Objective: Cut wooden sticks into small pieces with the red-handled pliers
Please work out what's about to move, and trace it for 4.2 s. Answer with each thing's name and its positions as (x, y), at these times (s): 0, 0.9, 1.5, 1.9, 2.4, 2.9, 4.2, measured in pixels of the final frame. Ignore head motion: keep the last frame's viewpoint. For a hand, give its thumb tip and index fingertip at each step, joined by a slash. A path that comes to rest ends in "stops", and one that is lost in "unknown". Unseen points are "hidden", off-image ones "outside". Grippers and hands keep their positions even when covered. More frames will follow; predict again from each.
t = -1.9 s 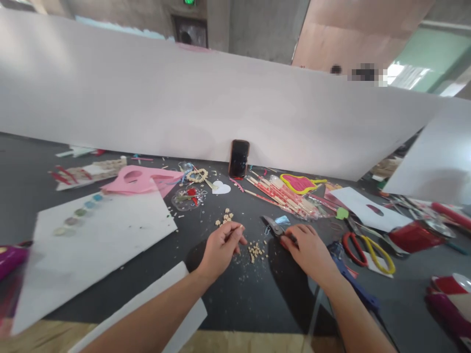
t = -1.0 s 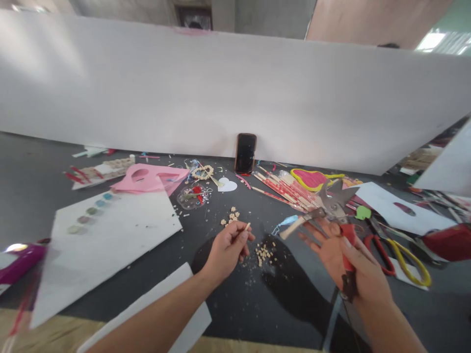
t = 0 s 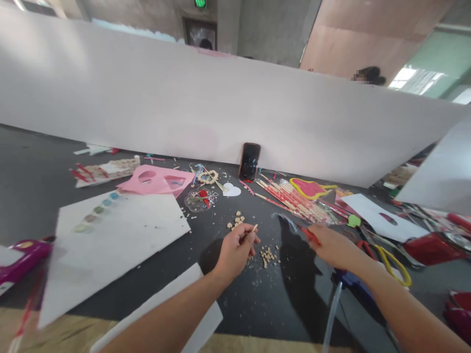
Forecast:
red-handled pliers: (298, 229) (285, 241) (278, 248) (278, 249) (280, 246) (277, 248) (278, 254)
left hand: (256, 231)/(258, 233) (257, 230)/(257, 230) (258, 232)/(259, 238) (257, 232)/(259, 237) (256, 231)/(258, 232) (257, 230)/(258, 233) (260, 235)/(262, 241)
right hand: (314, 240)/(311, 242) (300, 261)/(287, 253) (293, 264)/(282, 261) (294, 264)/(282, 260) (294, 262)/(284, 257) (293, 263)/(281, 258) (284, 264)/(281, 248)

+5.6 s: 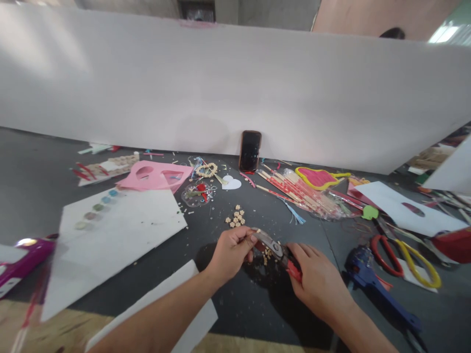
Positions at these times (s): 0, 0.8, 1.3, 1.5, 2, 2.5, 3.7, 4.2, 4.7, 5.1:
right hand: (293, 267)/(284, 249) (293, 264)/(282, 239) (291, 265)/(282, 247) (293, 267)/(284, 250) (292, 263)/(281, 238) (292, 267)/(281, 245) (286, 261)/(281, 255) (282, 266)/(277, 257) (281, 267)/(275, 259) (283, 262)/(283, 239)

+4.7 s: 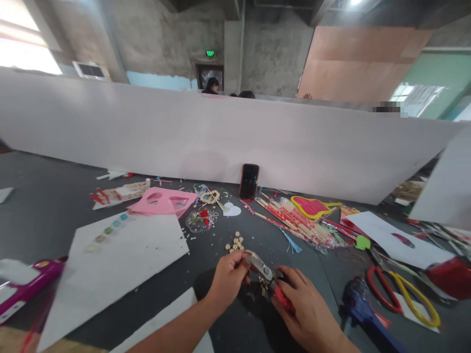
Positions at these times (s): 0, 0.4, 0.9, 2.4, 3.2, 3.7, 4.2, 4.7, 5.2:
right hand: (276, 295)/(271, 287) (279, 291)/(278, 266) (284, 299)/(278, 276) (282, 295)/(277, 274) (280, 292)/(274, 263) (282, 296)/(276, 274) (284, 293)/(275, 264) (285, 300)/(276, 276) (285, 293)/(276, 264)

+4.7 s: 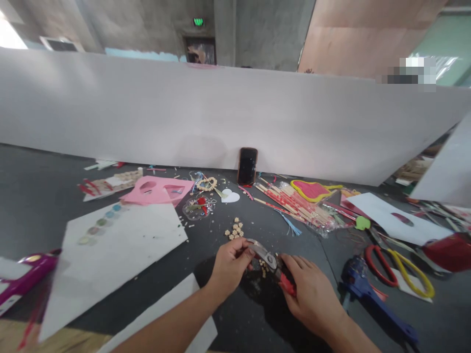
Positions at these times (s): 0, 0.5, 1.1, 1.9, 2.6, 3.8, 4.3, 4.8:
left hand: (254, 247)/(257, 254) (254, 247)/(257, 251) (254, 249)/(260, 253) (256, 254)/(262, 252) (254, 257)/(262, 261) (255, 251)/(259, 250) (250, 256)/(259, 256) (252, 254)/(260, 255)
right hand: (286, 281)/(278, 259) (286, 274)/(277, 248) (286, 281)/(276, 255) (286, 280)/(277, 251) (286, 284)/(277, 248) (284, 275)/(281, 253) (287, 278)/(276, 243) (281, 276)/(277, 254)

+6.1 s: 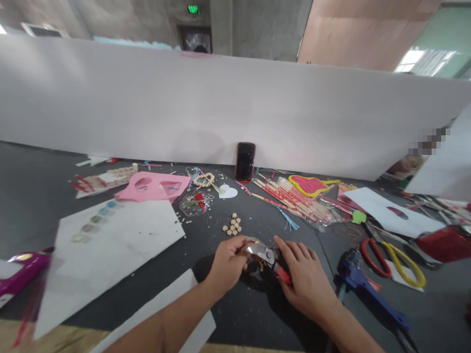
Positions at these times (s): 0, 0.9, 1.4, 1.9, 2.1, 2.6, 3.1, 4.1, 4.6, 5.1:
right hand: (284, 271)/(274, 238) (282, 274)/(275, 252) (284, 271)/(273, 239) (281, 274)/(272, 242) (281, 276)/(272, 249) (283, 270)/(273, 241) (282, 274)/(272, 245) (283, 272)/(273, 240) (282, 274)/(273, 250) (281, 272)/(274, 249)

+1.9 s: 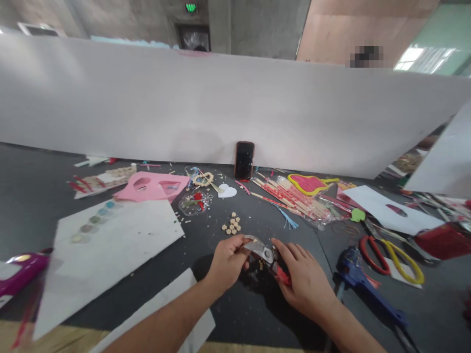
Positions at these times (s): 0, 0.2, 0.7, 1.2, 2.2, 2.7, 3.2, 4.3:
left hand: (247, 249)/(255, 254) (248, 247)/(256, 251) (250, 247)/(258, 246) (247, 249)/(256, 250) (247, 248)/(255, 251) (248, 246)/(255, 249) (252, 243)/(256, 243) (249, 248)/(256, 254)
right hand: (280, 272)/(271, 241) (280, 274)/(271, 248) (282, 268)/(272, 240) (282, 273)/(271, 244) (282, 270)/(272, 239) (281, 273)/(272, 248) (281, 270)/(273, 248) (283, 275)/(273, 252)

